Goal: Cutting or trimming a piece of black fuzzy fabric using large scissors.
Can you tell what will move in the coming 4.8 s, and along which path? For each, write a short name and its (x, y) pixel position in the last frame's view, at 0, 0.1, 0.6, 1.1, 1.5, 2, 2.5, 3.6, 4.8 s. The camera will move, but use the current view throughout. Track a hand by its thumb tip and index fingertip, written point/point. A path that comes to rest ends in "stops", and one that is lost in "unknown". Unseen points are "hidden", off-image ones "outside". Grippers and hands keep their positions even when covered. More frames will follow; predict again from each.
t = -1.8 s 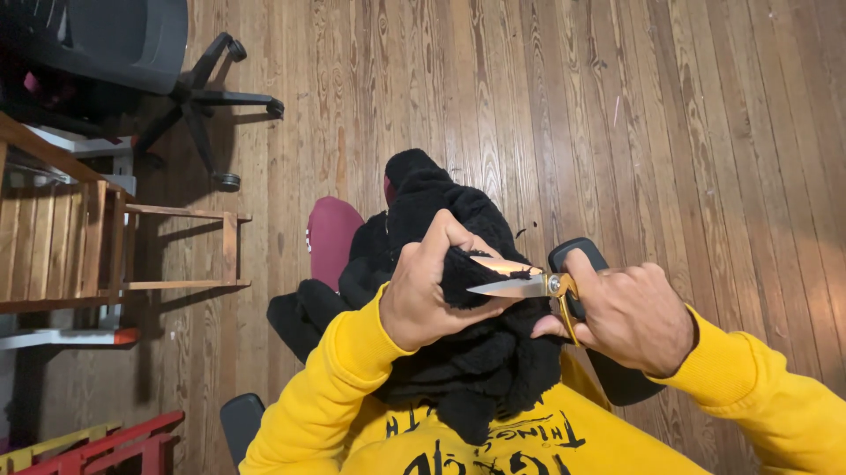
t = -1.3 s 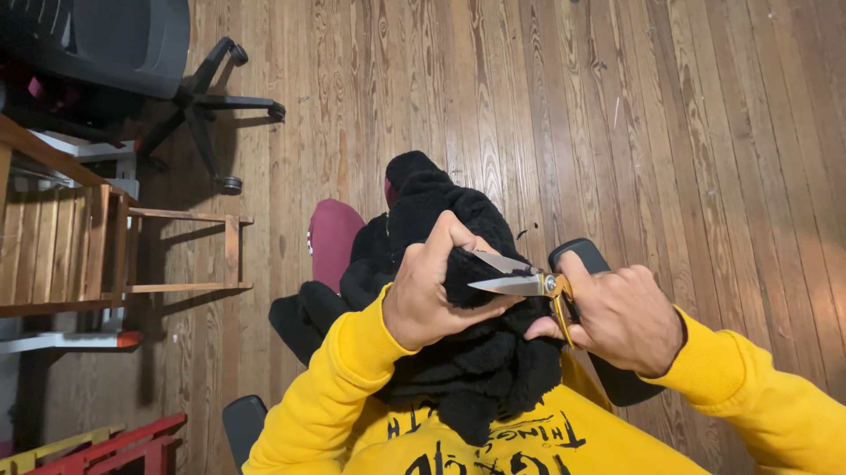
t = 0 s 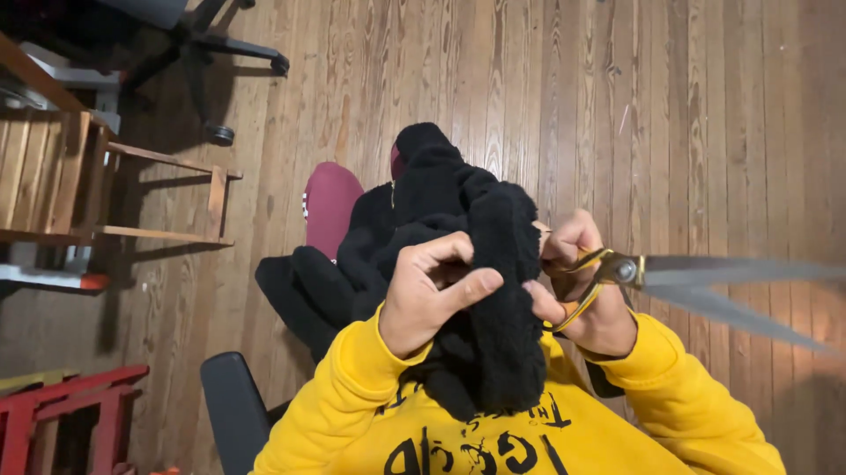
large gold-handled scissors: (627, 270) (657, 265) (695, 242) (653, 216) (619, 275) (646, 262) (703, 228) (642, 178) (563, 281)
black fuzzy fabric garment: (443, 257) (443, 253) (449, 270) (450, 255) (447, 262) (441, 255) (454, 298) (418, 261) (384, 244)
left hand: (493, 280)/(477, 283) (480, 272)/(466, 276) (444, 258)/(452, 256) (494, 301)/(453, 274) (494, 276)/(481, 235) (494, 293)/(468, 255) (464, 268)/(484, 229) (370, 216)/(354, 193) (479, 293)/(475, 269)
right hand: (523, 291)/(562, 259) (536, 282)/(580, 256) (563, 281)/(606, 252) (538, 279)/(576, 234) (524, 282)/(565, 261) (526, 276)/(584, 239) (579, 298)/(615, 253) (532, 257)/(578, 214) (544, 321)/(596, 268)

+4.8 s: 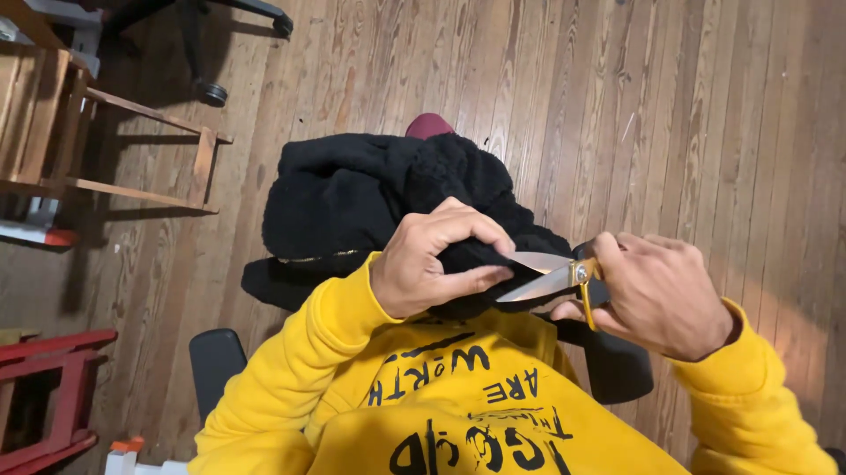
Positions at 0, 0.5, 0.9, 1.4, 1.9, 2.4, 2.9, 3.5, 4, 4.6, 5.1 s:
large gold-handled scissors: (579, 273) (580, 273) (583, 274) (578, 276) (575, 272) (561, 273) (563, 282) (558, 281) (558, 285) stops
left hand: (499, 277)/(500, 251) (511, 286)/(508, 257) (513, 285)/(506, 260) (509, 286)/(508, 263) (503, 278)/(490, 237) (515, 271)/(499, 208) (511, 283)/(483, 219) (510, 279)/(477, 213) (509, 285)/(482, 216) (513, 286)/(483, 217) (520, 293)/(490, 225)
right hand: (555, 312)/(614, 263) (578, 319)/(635, 259) (581, 325)/(634, 259) (580, 329)/(621, 264) (565, 329)/(590, 272) (549, 331)/(574, 282) (550, 335)/(583, 275) (549, 336)/(576, 283) (550, 338)/(578, 281) (545, 336)/(575, 275) (543, 347)/(574, 271)

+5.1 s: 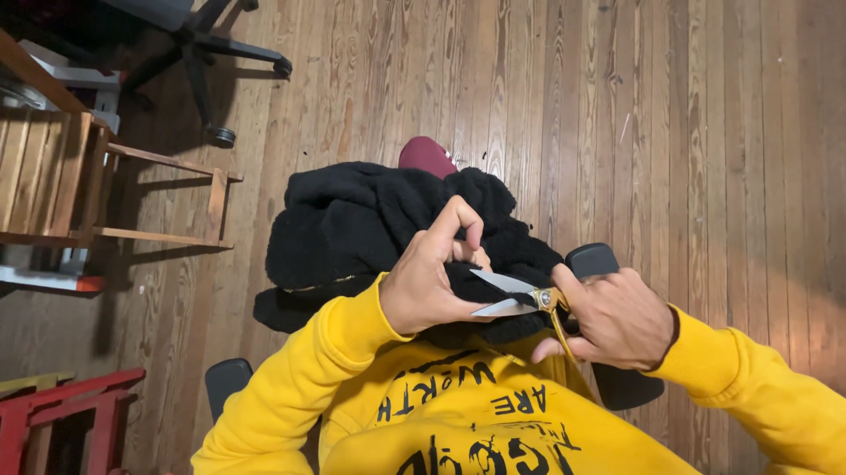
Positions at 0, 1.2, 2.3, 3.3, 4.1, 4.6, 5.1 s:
large gold-handled scissors: (543, 298) (542, 301) (651, 288) (560, 276) (553, 280) stops
black fuzzy fabric garment: (399, 235) (408, 239) (414, 246) (397, 239) (395, 242) (403, 242) (405, 245)
left hand: (505, 307)/(470, 244) (517, 313)/(483, 249) (456, 242)/(455, 243) (497, 281)/(461, 237) (504, 280)/(463, 241) (511, 290)/(473, 248) (513, 290)/(481, 249)
right hand: (538, 359)/(565, 281) (535, 352)/(559, 297) (538, 300)/(594, 263) (538, 326)/(586, 265) (539, 339)/(570, 274) (535, 345)/(567, 275) (529, 344)/(565, 270)

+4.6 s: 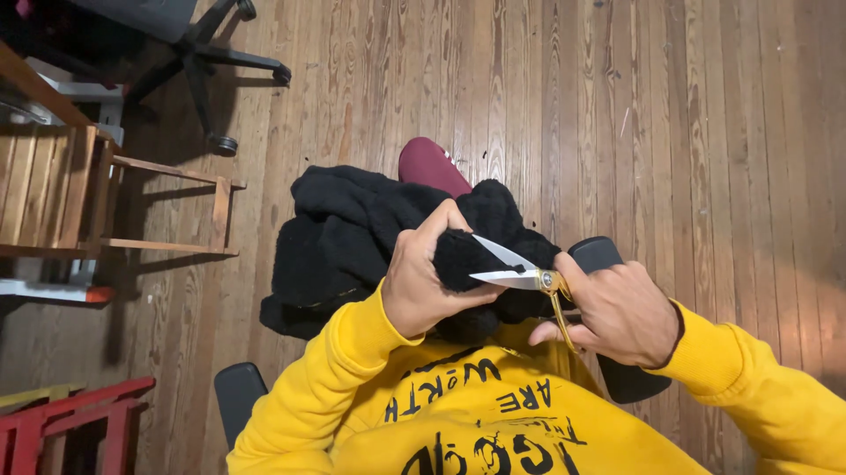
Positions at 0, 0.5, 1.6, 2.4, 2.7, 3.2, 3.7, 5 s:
large gold-handled scissors: (546, 280) (544, 279) (666, 270) (566, 273) (561, 272) (555, 272) (549, 274) (543, 271)
left hand: (506, 288)/(466, 247) (508, 287)/(474, 248) (495, 298)/(459, 255) (512, 276)/(455, 257) (510, 288)/(457, 260) (510, 282)/(466, 258) (515, 289)/(475, 260) (523, 283)/(484, 254)
right hand: (534, 341)/(565, 271) (529, 341)/(562, 266) (520, 279)/(580, 244) (534, 315)/(599, 259) (540, 316)/(599, 255) (545, 316)/(594, 262) (536, 323)/(586, 258) (529, 312)/(571, 256)

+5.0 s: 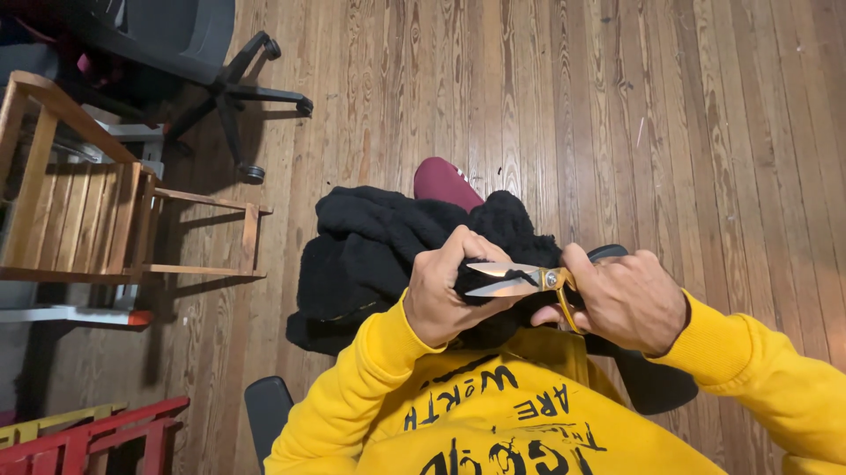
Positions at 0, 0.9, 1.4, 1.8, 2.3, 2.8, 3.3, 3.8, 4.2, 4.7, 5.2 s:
large gold-handled scissors: (550, 278) (658, 207) (680, 246) (655, 282) (581, 276) (573, 277) (571, 277) (568, 279) (562, 284) stops
black fuzzy fabric garment: (407, 255) (413, 256) (430, 265) (398, 264) (388, 261) (394, 261) (402, 258) (404, 258) stops
left hand: (525, 289)/(486, 262) (526, 286)/(491, 257) (484, 277)/(475, 228) (506, 284)/(460, 250) (501, 294)/(446, 257) (505, 295)/(448, 259) (504, 293)/(451, 256) (507, 294)/(455, 255) (516, 298)/(466, 256) (523, 297)/(477, 252) (528, 300)/(484, 256)
right hand: (538, 320)/(577, 262) (615, 273)/(609, 228) (546, 284)/(606, 240) (523, 287)/(583, 252) (560, 319)/(592, 247) (556, 327)/(595, 257) (564, 327)/(601, 256) (569, 331)/(596, 261) (555, 346)/(582, 270) stops

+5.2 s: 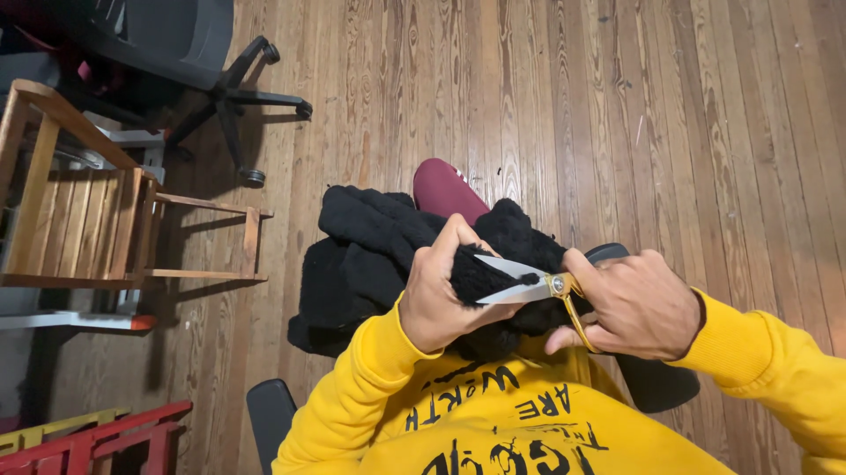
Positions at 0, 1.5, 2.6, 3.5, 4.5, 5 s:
large gold-handled scissors: (556, 284) (678, 270) (569, 274) (558, 277) (661, 223) (681, 240)
left hand: (526, 299)/(482, 255) (514, 288)/(470, 262) (513, 292)/(459, 258) (523, 295)/(477, 253) (534, 285)/(488, 252) (492, 271)/(494, 259)
right hand: (550, 349)/(575, 271) (534, 295)/(600, 252) (558, 321)/(614, 260) (552, 328)/(591, 260) (582, 287)/(617, 221) (543, 286)/(601, 244)

